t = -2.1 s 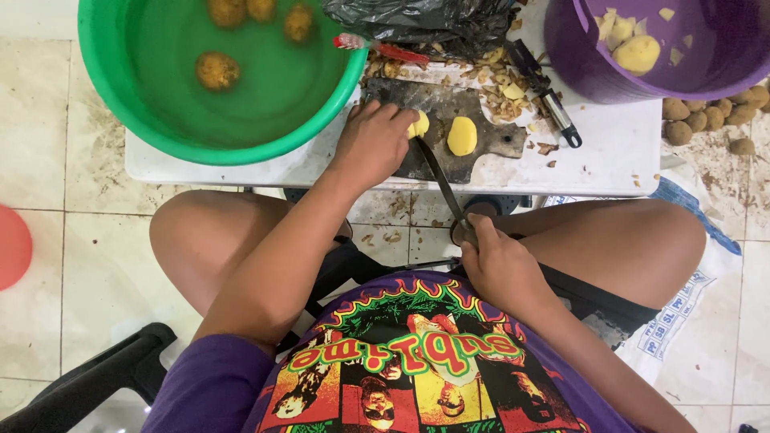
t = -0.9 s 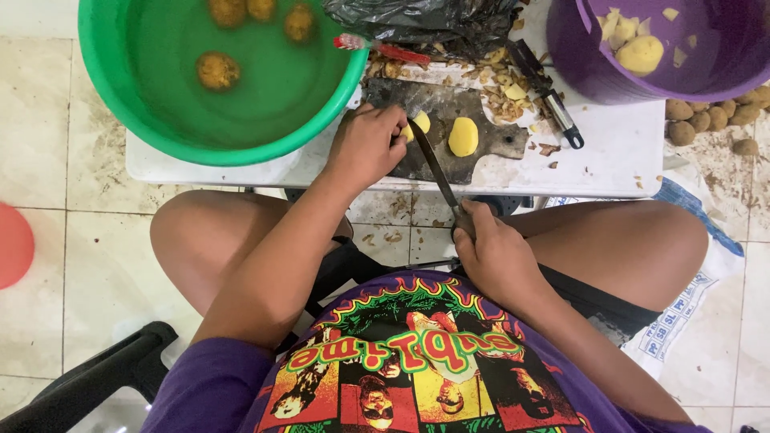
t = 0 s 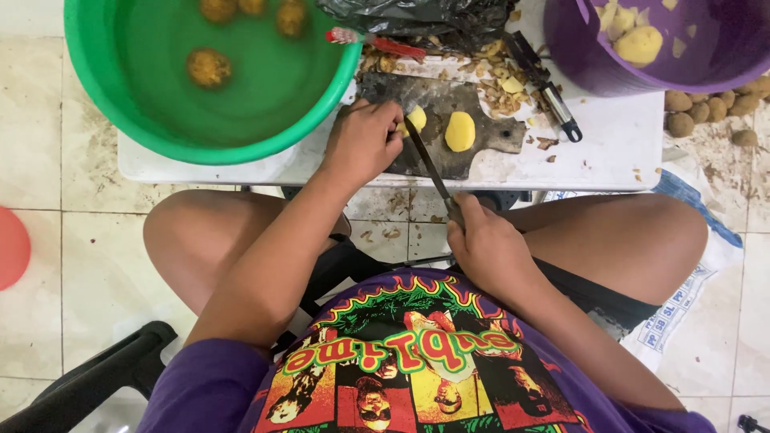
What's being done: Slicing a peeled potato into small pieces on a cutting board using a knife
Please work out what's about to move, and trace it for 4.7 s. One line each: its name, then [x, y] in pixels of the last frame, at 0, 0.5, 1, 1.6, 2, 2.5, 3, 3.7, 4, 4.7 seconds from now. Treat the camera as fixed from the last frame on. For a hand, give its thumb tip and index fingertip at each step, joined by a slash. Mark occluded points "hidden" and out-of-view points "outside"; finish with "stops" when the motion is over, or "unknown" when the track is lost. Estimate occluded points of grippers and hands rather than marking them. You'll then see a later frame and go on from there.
right hand: [453, 225]/[456, 201] [455, 226]/[455, 201] [466, 240]/[468, 215] [460, 229]/[461, 204] [460, 229]/[461, 203] [457, 228]/[458, 202] [452, 232]/[456, 204] [456, 235]/[460, 209] [467, 244]/[472, 218] [461, 233]/[464, 206]

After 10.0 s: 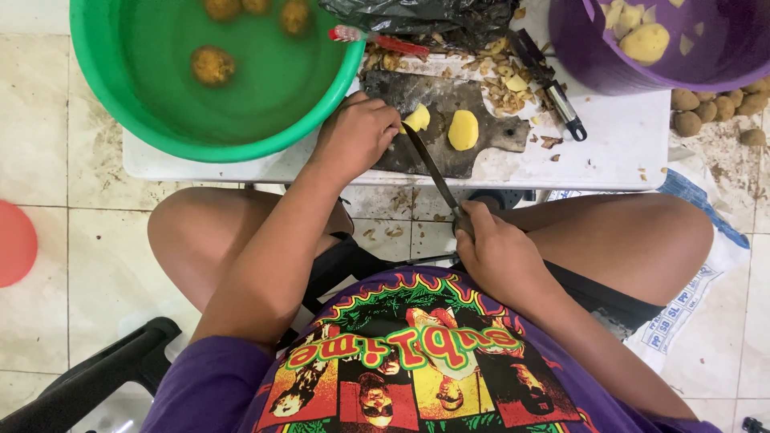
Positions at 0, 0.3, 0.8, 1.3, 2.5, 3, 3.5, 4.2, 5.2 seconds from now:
left hand: [394, 135]/[391, 132] [394, 133]/[398, 118] [398, 133]/[403, 128] [395, 134]/[393, 130] [394, 132]/[390, 131] [394, 132]/[394, 124] [396, 130]/[401, 127] [395, 133]/[390, 131] [394, 130]/[398, 122]
right hand: [464, 235]/[465, 210] [451, 227]/[455, 201] [458, 234]/[462, 208] [473, 250]/[477, 222] [463, 235]/[462, 208] [453, 228]/[454, 203] [458, 238]/[462, 210] stops

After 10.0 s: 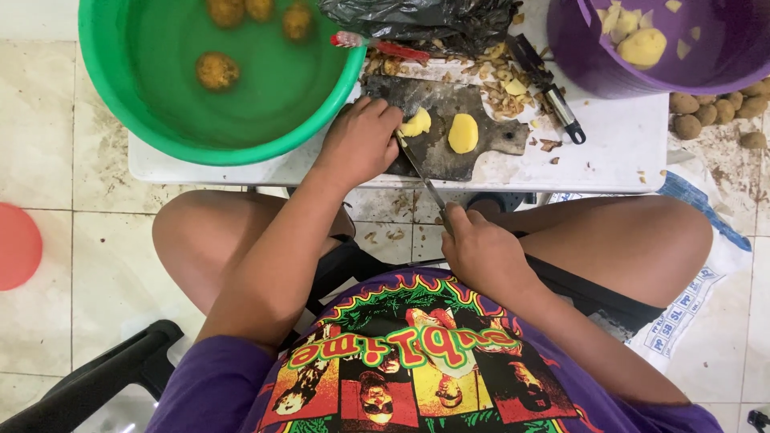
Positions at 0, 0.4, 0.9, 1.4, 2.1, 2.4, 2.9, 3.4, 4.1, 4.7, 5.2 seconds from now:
left hand: [392, 141]/[391, 131] [391, 143]/[393, 136] [393, 146]/[397, 137] [395, 153]/[401, 131] [391, 132]/[396, 112] [396, 128]/[397, 120] [386, 143]/[388, 139] stops

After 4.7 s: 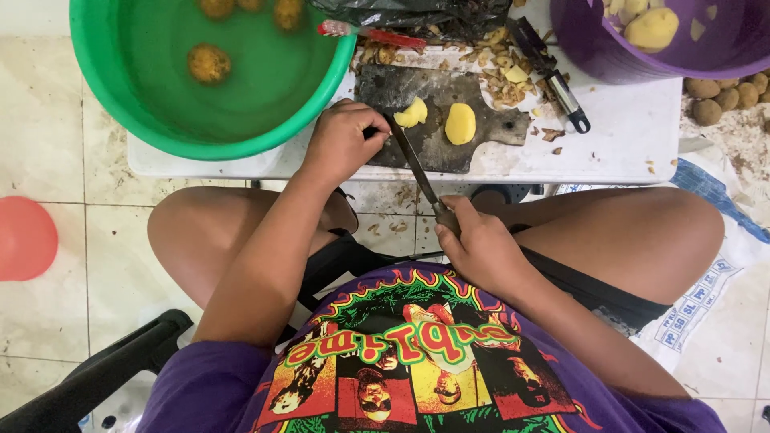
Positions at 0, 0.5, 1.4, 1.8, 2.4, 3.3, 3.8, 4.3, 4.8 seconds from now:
kitchen knife: [423, 180] [424, 184] [427, 182] [424, 182] [425, 182] [435, 189] [463, 174] [442, 173] [423, 180]
left hand: [382, 135]/[386, 131] [380, 130]/[385, 131] [381, 132]/[380, 133] [382, 133]/[381, 131] [386, 131]/[383, 130] [379, 131]/[381, 120] [378, 126]/[394, 104] [382, 128]/[397, 95] [388, 128]/[406, 94]
right hand: [441, 228]/[443, 204] [443, 233]/[445, 207] [446, 229]/[448, 203] [443, 229]/[446, 204] [442, 229]/[446, 205] [452, 237]/[456, 207] [471, 224]/[480, 199] [450, 206]/[452, 189] [434, 210]/[432, 193]

